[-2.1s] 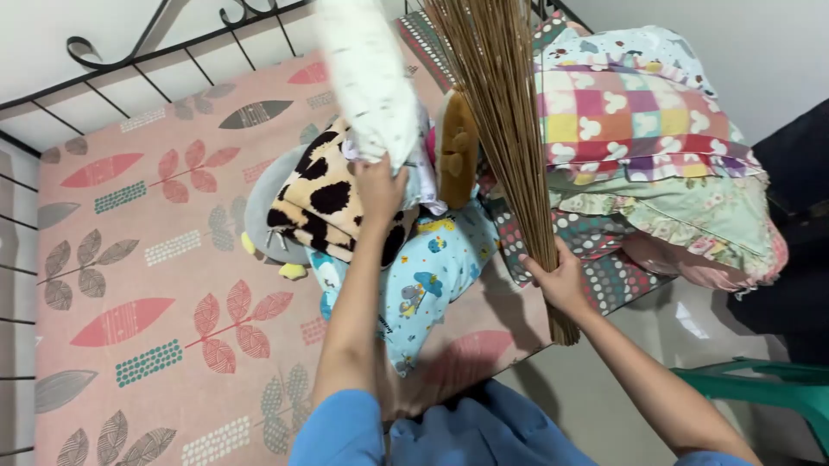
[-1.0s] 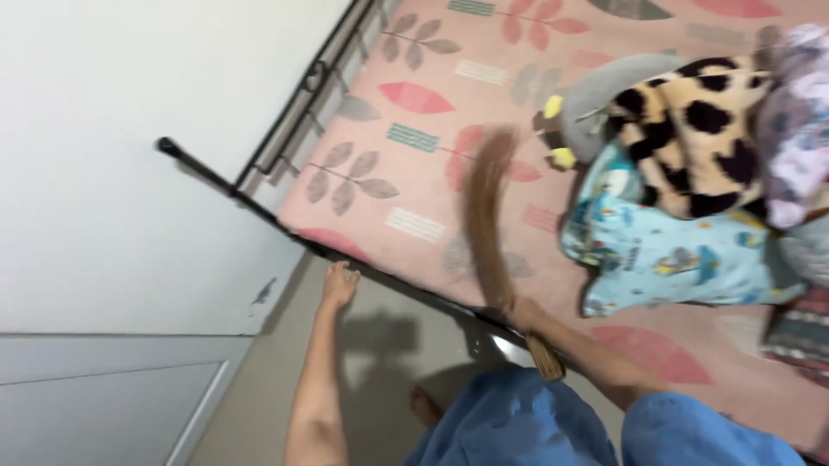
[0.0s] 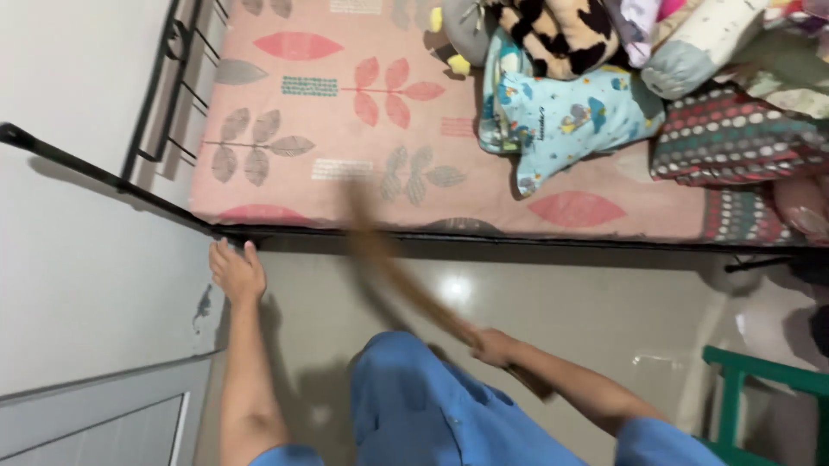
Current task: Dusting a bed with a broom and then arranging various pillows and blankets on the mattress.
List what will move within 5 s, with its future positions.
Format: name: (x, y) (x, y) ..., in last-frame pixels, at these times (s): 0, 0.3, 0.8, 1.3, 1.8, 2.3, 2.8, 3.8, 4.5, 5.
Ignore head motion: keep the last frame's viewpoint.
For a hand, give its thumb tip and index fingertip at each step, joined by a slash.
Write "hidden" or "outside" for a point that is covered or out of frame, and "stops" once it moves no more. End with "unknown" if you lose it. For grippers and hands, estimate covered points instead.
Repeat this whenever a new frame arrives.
brown stick broom: (417, 295) (477, 219) (441, 206) (397, 197) (367, 179) (356, 112) (315, 134) outside (293, 79) (292, 134)
left hand: (246, 241)/(221, 238) (232, 256)/(196, 247) (186, 249)/(152, 234) (181, 196)/(154, 176) (179, 163)/(150, 143) (170, 100)/(140, 86) (170, 34)/(138, 14) outside (195, 2)/outside (166, 56)/(131, 44)
right hand: (467, 351)/(461, 331) (490, 283)/(497, 252) (442, 265)/(445, 274) (401, 260)/(406, 260) (377, 231)/(401, 221) (367, 163)/(381, 158) (360, 158)/(346, 138) (395, 32)/(400, 16) (336, 114)/(334, 120) (345, 161)/(344, 160)

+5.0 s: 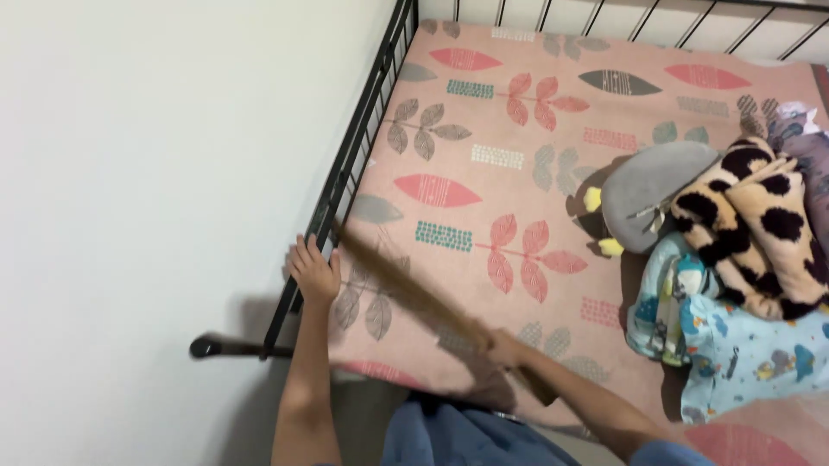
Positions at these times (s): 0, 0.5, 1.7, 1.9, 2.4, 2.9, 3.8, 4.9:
brown stick broom: (425, 308) (416, 344) (543, 439) (478, 453) (445, 399) (403, 395) (571, 145) (444, 211)
left hand: (339, 249)/(310, 233) (283, 321)/(268, 293) (405, 374)/(395, 346) (386, 370)/(373, 343) (315, 370)/(290, 349) (325, 335)/(311, 310) (368, 189)/(355, 163) (363, 173)/(340, 149)
right hand: (480, 356)/(475, 348) (442, 406)/(454, 391) outside outside outside/(464, 458) outside/(443, 455) (582, 209)/(595, 186) (495, 265)/(489, 268)

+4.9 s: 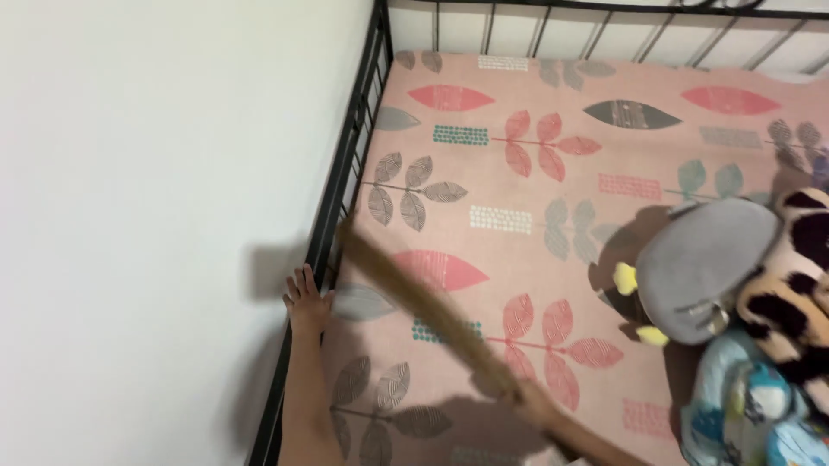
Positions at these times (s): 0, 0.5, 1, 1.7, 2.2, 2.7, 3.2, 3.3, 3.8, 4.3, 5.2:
brown stick broom: (438, 320) (413, 443) outside outside outside outside (614, 447) (643, 441) (611, 315) (589, 311) (599, 282)
left hand: (335, 286)/(304, 260) (333, 383)/(302, 356) outside outside outside outside outside outside (499, 399)/(487, 364) (493, 367)/(486, 335) (604, 369)/(607, 333)
right hand: (506, 395)/(499, 397) outside outside outside outside outside outside outside outside/(686, 445) (621, 424)/(632, 390) (703, 436)/(696, 430)

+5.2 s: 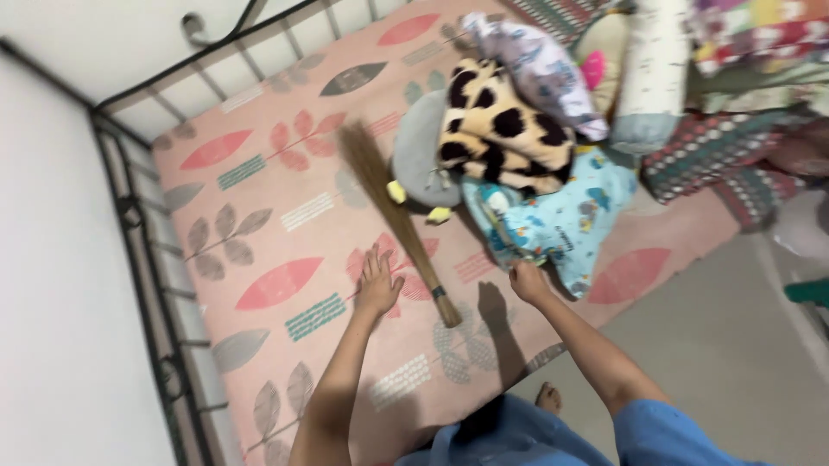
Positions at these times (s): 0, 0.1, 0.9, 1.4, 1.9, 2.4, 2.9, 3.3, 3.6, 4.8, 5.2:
small white bolster with blue ends: (654, 67) (654, 67) (654, 67) (654, 67) (654, 67) (654, 67) (654, 67) (600, 68) (603, 78) (542, 98) (529, 73)
multicolored checkered pillow: (764, 28) (764, 28) (764, 28) (764, 28) outside outside (539, 92) (524, 130) stops
green floral ruffled pillow: (764, 88) (764, 88) (764, 88) (764, 88) (764, 88) (764, 88) (764, 88) (764, 88) outside (568, 78) (567, 91)
left hand: (404, 277)/(391, 252) (437, 267)/(428, 242) (703, 213)/(705, 186) (721, 69)/outside outside (554, 12)/outside (548, 147)/(531, 139) (670, 76)/(610, 65) (653, 90)/(619, 70) (547, 139)/(502, 128) (532, 108)/(476, 107)
right hand: (509, 268)/(508, 267) (530, 272)/(529, 272) (799, 252)/(796, 251) (795, 143)/(796, 142) (759, 124)/(761, 122) (687, 125)/(689, 123) (686, 124)/(689, 122) (753, 90)/(738, 121) (772, 51)/(753, 81) (595, 145)/(581, 133) (632, 132)/(620, 132)

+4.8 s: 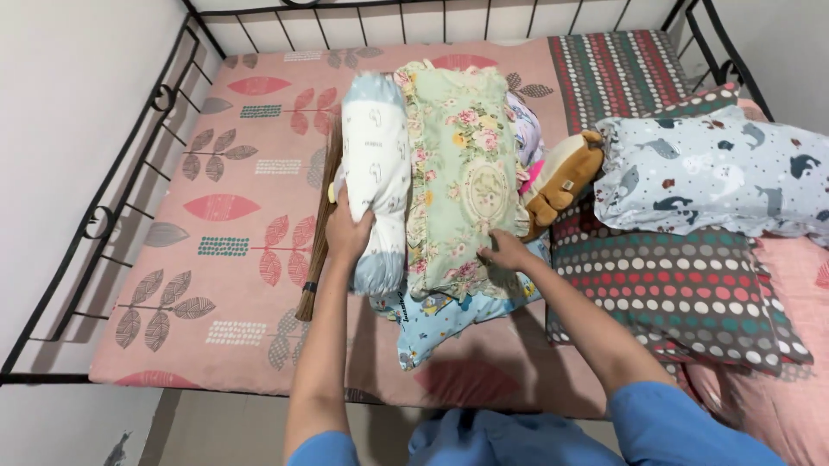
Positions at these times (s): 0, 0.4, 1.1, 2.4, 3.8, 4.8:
small white bolster with blue ends: (377, 175) (414, 151) (421, 160) stops
green floral ruffled pillow: (464, 175) (478, 188) (475, 194) (523, 105) stops
pale blue whale-print pillow: (712, 175) (712, 175) (712, 175) (671, 117) (434, 143) (434, 143)
striped polka-dot pillow: (661, 272) (661, 272) (661, 272) (661, 272) (661, 272) (657, 186)
long pink leaf-print bolster: (793, 298) (793, 298) (793, 298) (793, 298) (793, 298) (775, 217)
left hand: (372, 211)/(349, 182) (424, 183)/(382, 157) (490, 167)/(470, 129) (660, 196)/(639, 173) (629, 232)/(643, 203) (665, 230)/(649, 223)
right hand: (477, 248)/(486, 233) (509, 257)/(514, 252) (552, 267)/(556, 257) (697, 157)/(676, 146) (703, 242)/(715, 242) (744, 248)/(755, 259)

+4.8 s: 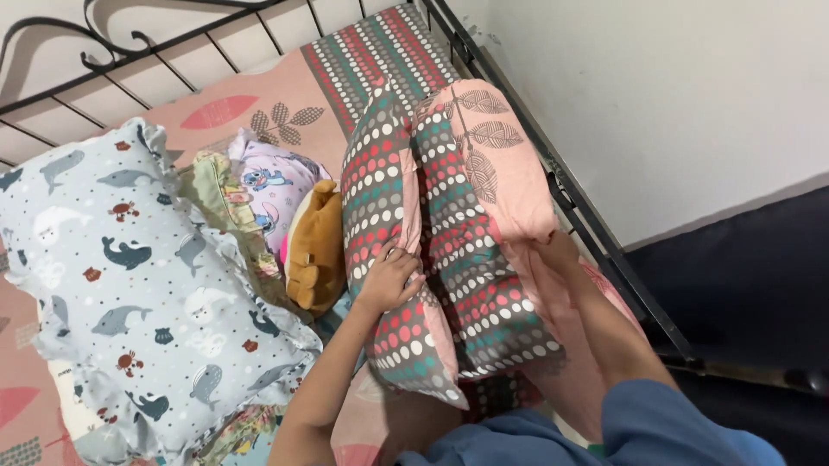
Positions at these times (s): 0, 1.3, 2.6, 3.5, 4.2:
striped polka-dot pillow: (392, 246) outside hidden hidden hidden
long pink leaf-print bolster: (525, 214) outside outside outside outside
left hand: (427, 279)/(417, 270) outside outside outside outside
right hand: (522, 241)/(540, 240) outside outside outside outside

